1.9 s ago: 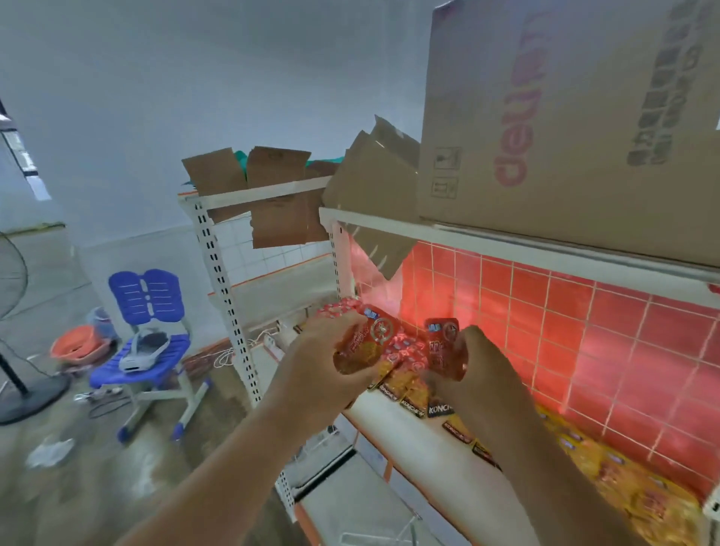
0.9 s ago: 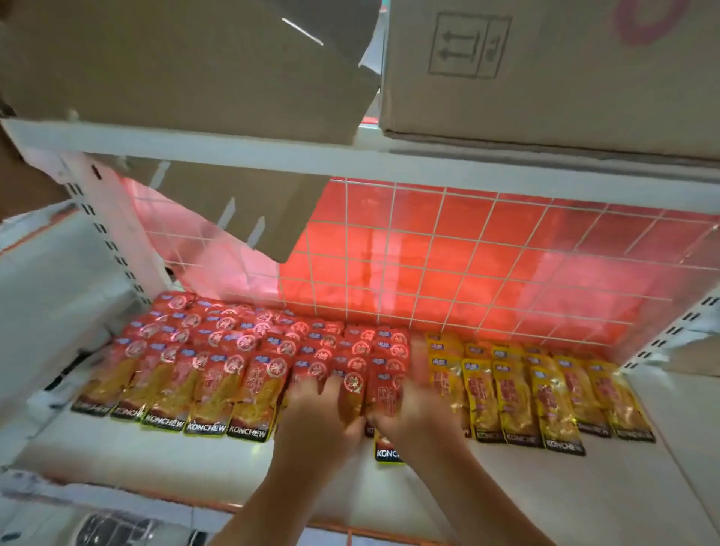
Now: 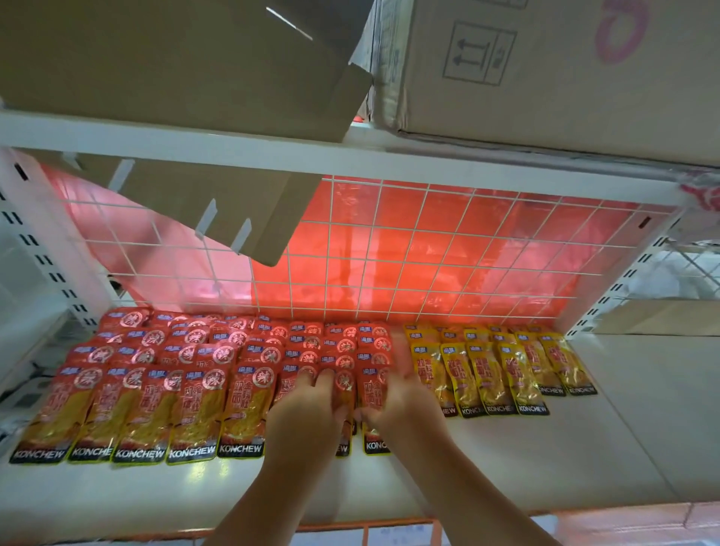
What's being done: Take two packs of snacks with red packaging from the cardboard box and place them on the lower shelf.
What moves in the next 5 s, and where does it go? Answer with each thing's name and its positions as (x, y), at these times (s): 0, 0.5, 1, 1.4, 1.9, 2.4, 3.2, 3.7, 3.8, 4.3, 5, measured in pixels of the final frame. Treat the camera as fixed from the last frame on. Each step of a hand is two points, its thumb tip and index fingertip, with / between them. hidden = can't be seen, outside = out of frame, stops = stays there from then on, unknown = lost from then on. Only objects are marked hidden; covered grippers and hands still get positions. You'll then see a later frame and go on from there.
left hand: (347, 403)/(331, 381) (347, 404)/(329, 383) (348, 387)/(328, 365) (373, 337)/(368, 312) outside unknown
right hand: (352, 411)/(384, 347) (350, 408)/(377, 365) (352, 399)/(382, 345) (406, 329)/(426, 324) outside unknown

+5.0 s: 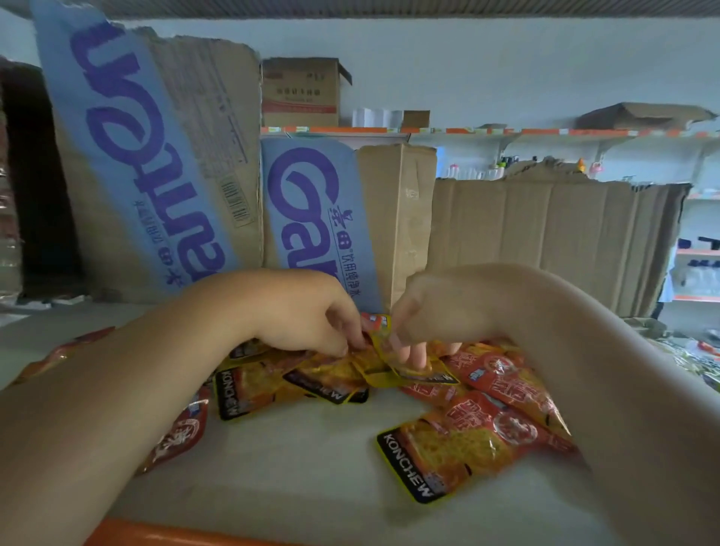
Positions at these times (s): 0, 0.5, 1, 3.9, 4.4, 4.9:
red snack pack: hidden hidden hidden (336, 349) (322, 270) (6, 246)
red snack pack: (435, 392) (435, 392) (435, 392) (388, 275) (379, 203) (68, 174)
yellow snack pack: (419, 367) (441, 369) (454, 357) (437, 332) (437, 332) hidden
left hand: (350, 346)/(367, 345) (376, 377)/(338, 358) (390, 388)/(386, 365) (340, 379)/(323, 334) (319, 303)/(331, 250) (27, 312)/(31, 227)
right hand: (393, 344)/(398, 363) (408, 380)/(419, 342) (398, 344)/(413, 325) (388, 306)/(392, 280) (382, 246)/(386, 206) (128, 261)/(129, 200)

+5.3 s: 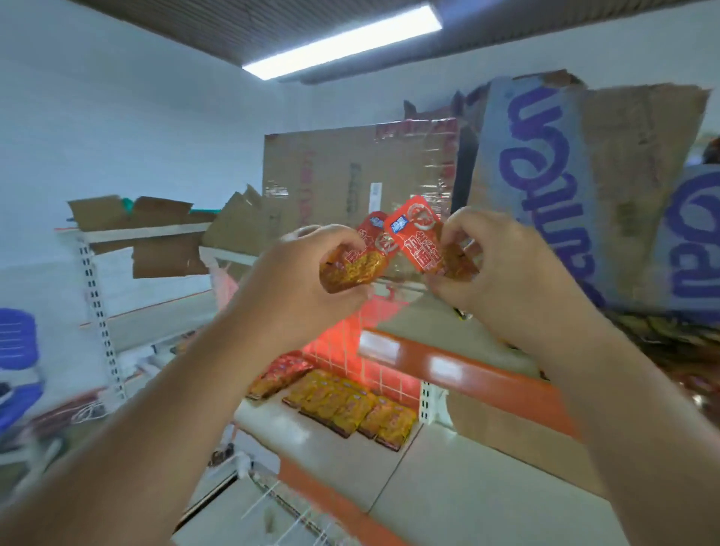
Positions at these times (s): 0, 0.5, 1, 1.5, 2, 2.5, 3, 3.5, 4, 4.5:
red snack pack: (360, 257) (126, 292) (130, 285) (163, 299) (175, 326) (175, 338) (177, 338) (177, 338) (175, 339) (148, 317)
red snack pack: (430, 242) (204, 283) (192, 284) (202, 303) (190, 335) (186, 348) (190, 351) (191, 352) (186, 348) hidden
left hand: (373, 292)/(367, 247) (138, 317)/(129, 278) (136, 299)/(135, 277) (166, 309)/(166, 295) (179, 332)/(184, 325) (182, 347)/(181, 344) (183, 345)/(186, 339) (182, 349)/(186, 339) (182, 349)/(186, 339) (180, 309)/(190, 302)
right hand: (423, 283)/(442, 258) (192, 307)/(216, 291) (181, 297)/(196, 281) (192, 309)/(206, 298) (177, 332)/(197, 332) (178, 345)/(191, 347) (186, 346)/(199, 349) (193, 349)/(199, 348) (192, 342)/(198, 343) (188, 314)/(203, 310)

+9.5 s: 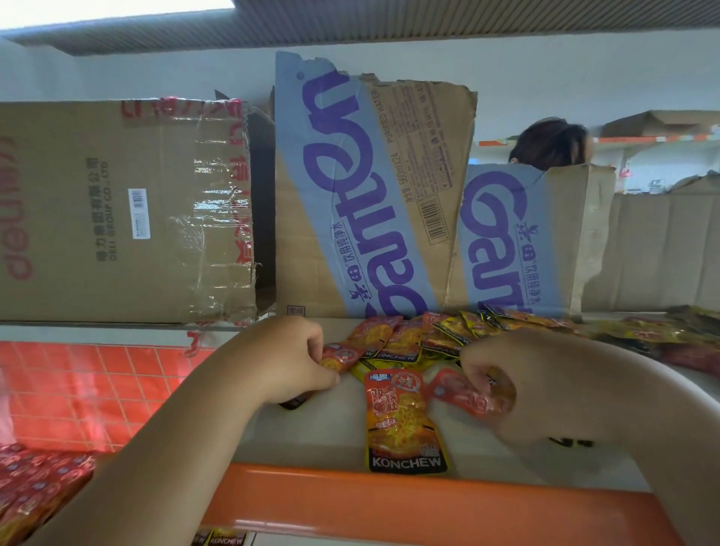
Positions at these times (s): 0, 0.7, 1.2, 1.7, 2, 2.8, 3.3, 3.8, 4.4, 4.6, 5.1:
red snack pack: (328, 364) (342, 328) (332, 337) outside hidden outside outside outside outside outside outside
red snack pack: (475, 394) (496, 365) (518, 363) (127, 446) hidden outside outside outside outside outside outside
left hand: (338, 376)/(315, 364) (347, 340)/(324, 330) (332, 365)/(305, 346) (6, 462)/outside unknown
right hand: (461, 387)/(475, 367) (452, 383)/(489, 353) (462, 376)/(508, 359) (186, 429)/(253, 417) outside outside outside outside outside outside outside

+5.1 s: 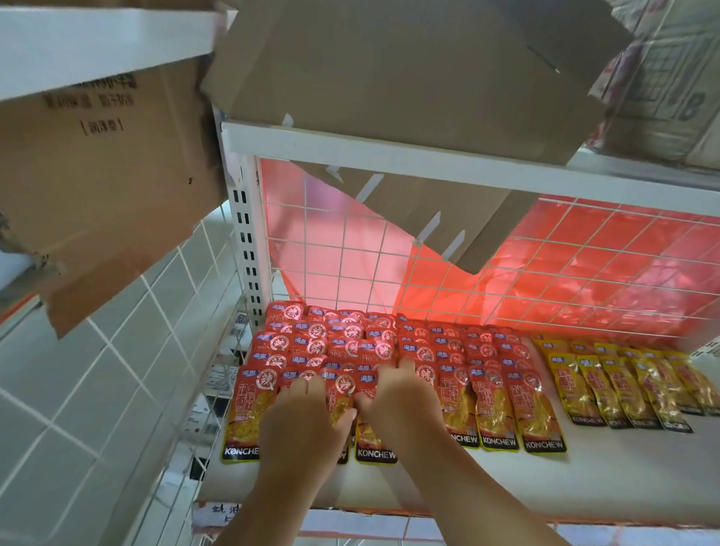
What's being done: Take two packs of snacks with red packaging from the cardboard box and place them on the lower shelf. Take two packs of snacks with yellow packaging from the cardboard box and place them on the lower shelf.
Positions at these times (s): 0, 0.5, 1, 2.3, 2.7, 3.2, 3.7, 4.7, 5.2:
red snack pack: (340, 405) (341, 409) (334, 425) hidden hidden hidden hidden hidden hidden
left hand: (358, 414)/(327, 404) (361, 413)/(329, 399) (355, 364)/(343, 347) unknown
right hand: (355, 386)/(380, 371) (355, 387)/(379, 370) (376, 356)/(389, 350) unknown

